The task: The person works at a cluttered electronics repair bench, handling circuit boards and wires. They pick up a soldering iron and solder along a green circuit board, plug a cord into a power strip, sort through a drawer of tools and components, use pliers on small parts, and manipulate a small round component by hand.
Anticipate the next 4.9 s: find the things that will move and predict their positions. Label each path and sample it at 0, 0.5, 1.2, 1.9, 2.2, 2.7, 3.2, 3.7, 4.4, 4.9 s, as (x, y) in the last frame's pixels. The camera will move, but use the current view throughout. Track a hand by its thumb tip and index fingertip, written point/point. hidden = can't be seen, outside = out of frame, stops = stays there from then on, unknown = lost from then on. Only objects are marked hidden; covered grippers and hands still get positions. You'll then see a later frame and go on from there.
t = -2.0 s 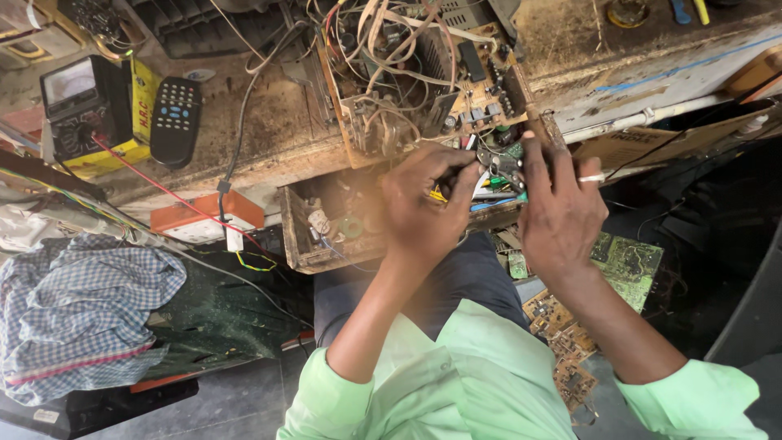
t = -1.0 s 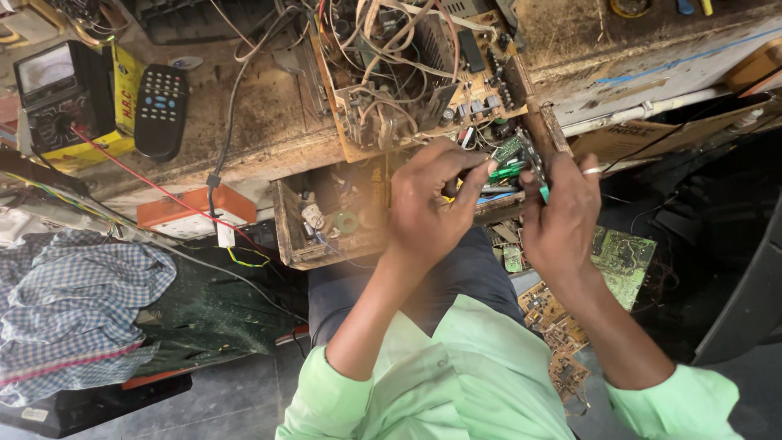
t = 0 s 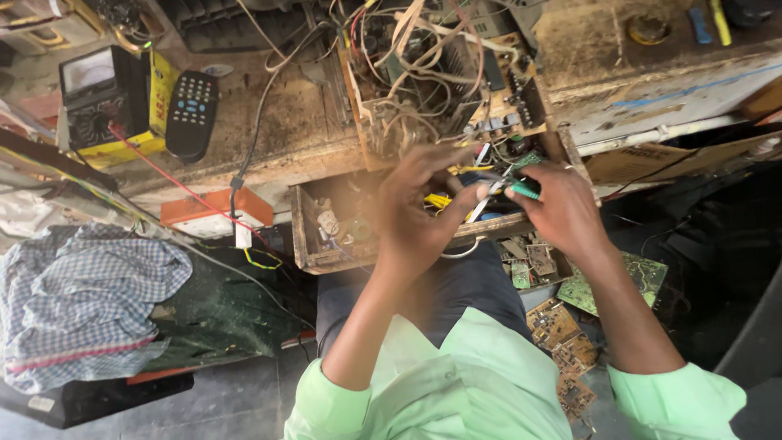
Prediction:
green-handled cutting pliers: (518, 187) (503, 196) (505, 213) stops
white wire: (481, 154) (481, 154) (430, 150) (441, 143) (440, 141) (439, 142) (446, 138) (460, 160) (476, 160) (480, 162)
left hand: (476, 192)/(464, 152) (430, 167)/(424, 159) (420, 169)/(414, 163) (400, 164)/(410, 163) (402, 163)/(410, 162) (402, 165)/(410, 163) (402, 164)/(410, 164) (449, 187)/(445, 170) (474, 194)/(475, 181) (476, 191)/(472, 175)
right hand: (510, 192)/(523, 181) (493, 201)/(501, 177) (440, 162)/(440, 145) (427, 148)/(441, 142) (426, 147)/(440, 146) (429, 149)/(438, 145) (433, 144)/(445, 145) (472, 185)/(476, 168) (499, 195)/(496, 179) (491, 213)/(501, 179)

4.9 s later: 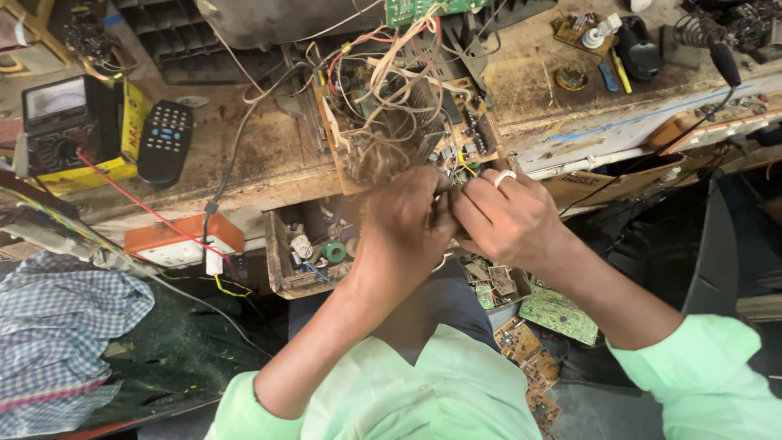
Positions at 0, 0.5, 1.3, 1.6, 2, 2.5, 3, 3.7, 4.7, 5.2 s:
small round flux tin: (569, 78) (569, 78) (516, 211) (482, 213) (477, 214) (477, 215) (475, 219) (491, 212) (490, 198) (490, 198)
yellow wire: (466, 165) (466, 165) (466, 165) (466, 165) (466, 165) (466, 165) (466, 165) (460, 172) (451, 183) (450, 187)
left hand: (443, 207)/(439, 191) (436, 198)/(433, 191) (460, 212)/(453, 199) (457, 213)/(446, 201) (460, 218)/(451, 203) (461, 218)/(453, 204) (463, 217)/(455, 204) (458, 197)/(474, 161) (461, 182)/(465, 173) (457, 185)/(460, 174)
right hand: (456, 227)/(463, 196) (585, 101)/(601, 128) (512, 236)/(563, 205) (476, 239)/(520, 195) (474, 243)/(517, 201) (477, 244)/(514, 204) (478, 246)/(513, 209) (493, 242)/(535, 204) (490, 226)/(533, 186) (490, 228)/(533, 186)

